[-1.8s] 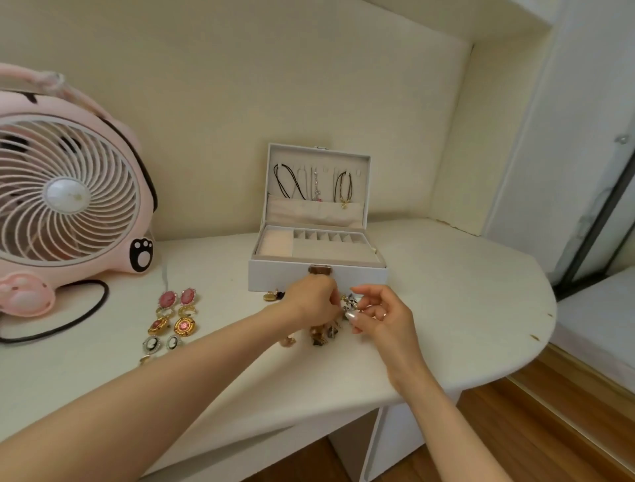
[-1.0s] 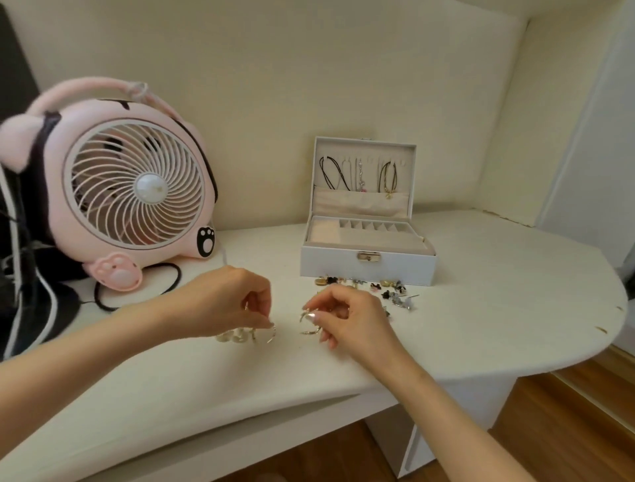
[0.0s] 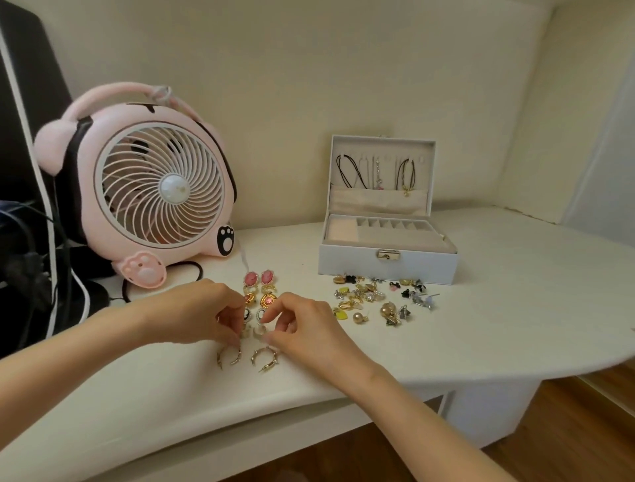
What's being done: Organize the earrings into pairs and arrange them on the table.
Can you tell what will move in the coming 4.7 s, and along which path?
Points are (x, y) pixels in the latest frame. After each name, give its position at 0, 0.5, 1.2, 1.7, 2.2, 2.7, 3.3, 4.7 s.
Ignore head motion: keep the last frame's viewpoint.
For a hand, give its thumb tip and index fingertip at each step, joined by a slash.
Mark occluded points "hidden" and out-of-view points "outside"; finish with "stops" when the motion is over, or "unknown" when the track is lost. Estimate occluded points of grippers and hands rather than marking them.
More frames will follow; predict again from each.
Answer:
silver star earring: (405, 313) (405, 313) hidden hidden hidden (410, 310) (387, 295) (318, 350)
silver star earring: (392, 320) (392, 320) (392, 320) (392, 320) (392, 320) (407, 317) (424, 314) (340, 352)
left hand: (246, 341)/(242, 334) (323, 288)/(316, 287) (346, 315)/(346, 304) (374, 320)/(367, 306) (383, 316)/(373, 302) (409, 307)/(407, 297) (390, 294)/(387, 288) (326, 352)/(320, 339)
right hand: (262, 332)/(262, 319) (376, 274)/(373, 273) (380, 322)/(374, 304) (385, 319)/(384, 307) (423, 323)/(397, 296) (420, 318)/(417, 305) (416, 318)/(411, 310) (341, 355)/(330, 324)

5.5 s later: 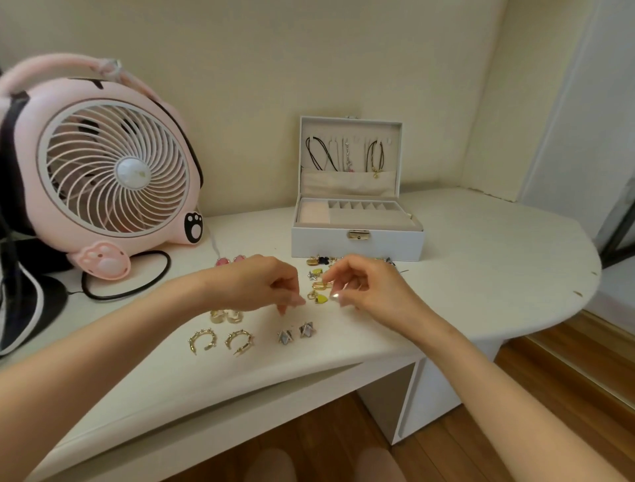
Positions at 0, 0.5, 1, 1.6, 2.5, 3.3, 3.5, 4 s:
champagne pearl earring: (343, 298) (343, 298) (342, 309) (330, 329) stops
champagne pearl earring: hidden hidden hidden hidden (350, 304) (348, 327) stops
small pink star stud: hidden hidden hidden hidden hidden hidden (309, 278) (301, 262)
left hand: (308, 300)/(298, 304) (311, 290)/(314, 283) (315, 283)/(319, 279) (323, 286)/(322, 282) (308, 268)/(309, 262) (312, 270)/(311, 269) (306, 270)/(308, 270) (296, 256)/(299, 256)
right hand: (334, 298)/(324, 283) (334, 299)/(331, 290) (339, 312)/(331, 307) (331, 319)/(327, 305) (348, 306)/(343, 299) (349, 327)/(344, 324) (349, 328)/(342, 321) (331, 262)/(322, 260)

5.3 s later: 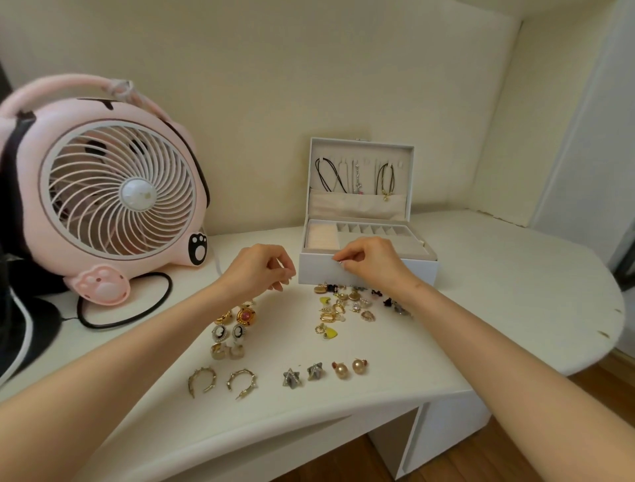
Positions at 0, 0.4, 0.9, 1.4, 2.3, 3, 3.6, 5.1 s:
small pink star stud: (293, 275) (289, 271) (282, 282) (269, 286) (266, 288) hidden hidden hidden
small pink star stud: (337, 261) (336, 259) (291, 275) (281, 287) (278, 286) hidden hidden hidden
left hand: (290, 271)/(292, 273) (284, 270)/(290, 269) (283, 283)/(284, 277) (271, 282)/(274, 282) (284, 264)/(286, 261) (320, 287)/(320, 281) (318, 290)/(317, 286) (331, 271)/(328, 269)
right hand: (344, 260)/(334, 255) (347, 260)/(335, 257) (299, 275)/(292, 272) (282, 291)/(278, 258) (326, 264)/(312, 254) (357, 275)/(340, 282) (330, 285)/(335, 284) (350, 301)/(352, 298)

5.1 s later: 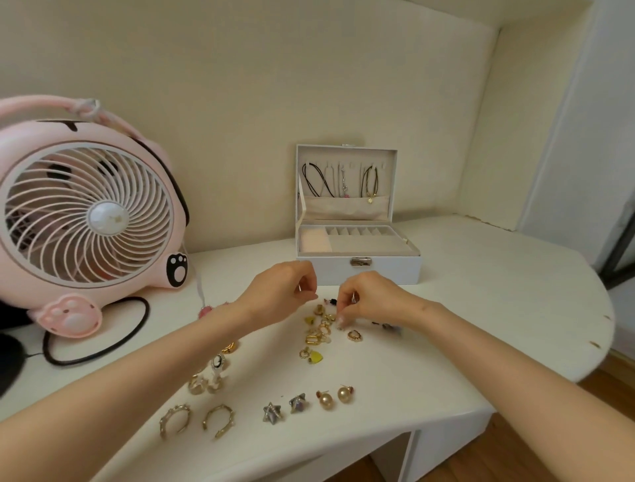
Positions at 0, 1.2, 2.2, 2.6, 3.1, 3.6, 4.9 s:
pale blue star drop earrings: hidden (394, 326) (403, 336) stops
left hand: (316, 290)/(313, 287) (322, 309)/(326, 311) (298, 291)/(317, 291) (309, 302)/(313, 302) (309, 326)/(309, 320) (312, 327)/(309, 323) (353, 300)/(357, 296)
right hand: (336, 320)/(338, 317) (412, 307)/(391, 311) (403, 304)/(385, 306) (404, 305)/(387, 303) (402, 307)/(387, 306) (402, 310)/(383, 304) (406, 305)/(392, 305)

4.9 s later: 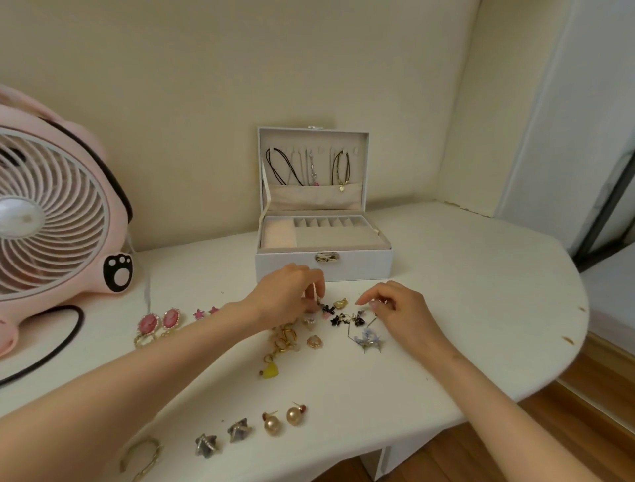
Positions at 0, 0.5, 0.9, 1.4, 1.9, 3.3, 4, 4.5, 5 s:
small gold ring stud: hidden (312, 300) (301, 294) (248, 308) (217, 309) (201, 341) (200, 342) (205, 339) hidden
small gold ring stud: hidden hidden (367, 295) (291, 306) (228, 309) (224, 338) (221, 339) (216, 336) (219, 329)
left hand: (317, 300)/(321, 296) (312, 299)/(312, 294) (303, 280)/(302, 282) (248, 303)/(246, 298) (215, 309)/(209, 304) (200, 337)/(208, 315) (203, 331)/(211, 308) (213, 329)/(210, 321) (214, 321)/(207, 318)
right hand: (374, 304)/(358, 306) (372, 305)/(356, 307) (375, 300)/(365, 294) (296, 310)/(295, 302) (230, 313)/(226, 308) (227, 327)/(215, 310) (231, 322)/(215, 300) (209, 338)/(210, 329) (230, 308)/(227, 301)

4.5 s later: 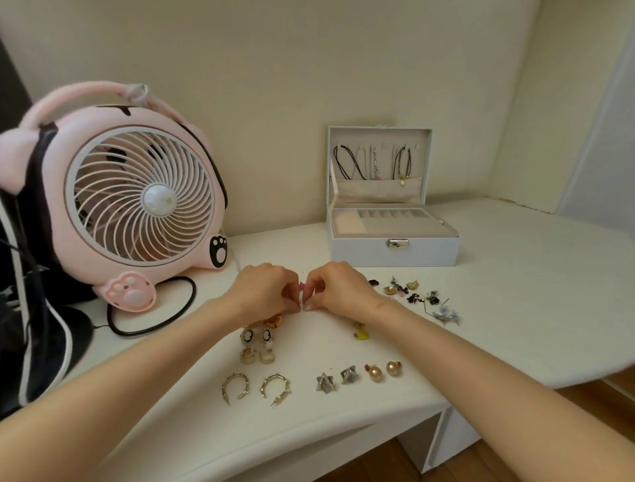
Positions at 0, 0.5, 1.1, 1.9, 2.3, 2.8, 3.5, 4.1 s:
left hand: (305, 299)/(300, 293) (304, 294)/(297, 291) (342, 280)/(343, 275) (363, 274)/(362, 269) (336, 275)/(355, 274) (360, 283)/(362, 278) (366, 279)/(365, 279) (371, 275)/(374, 274)
right hand: (302, 306)/(302, 300) (319, 282)/(316, 277) (376, 275)/(363, 272) (385, 265)/(379, 264) (390, 273)/(381, 275) (403, 266)/(391, 270) (403, 276)/(396, 276) (401, 273)/(394, 275)

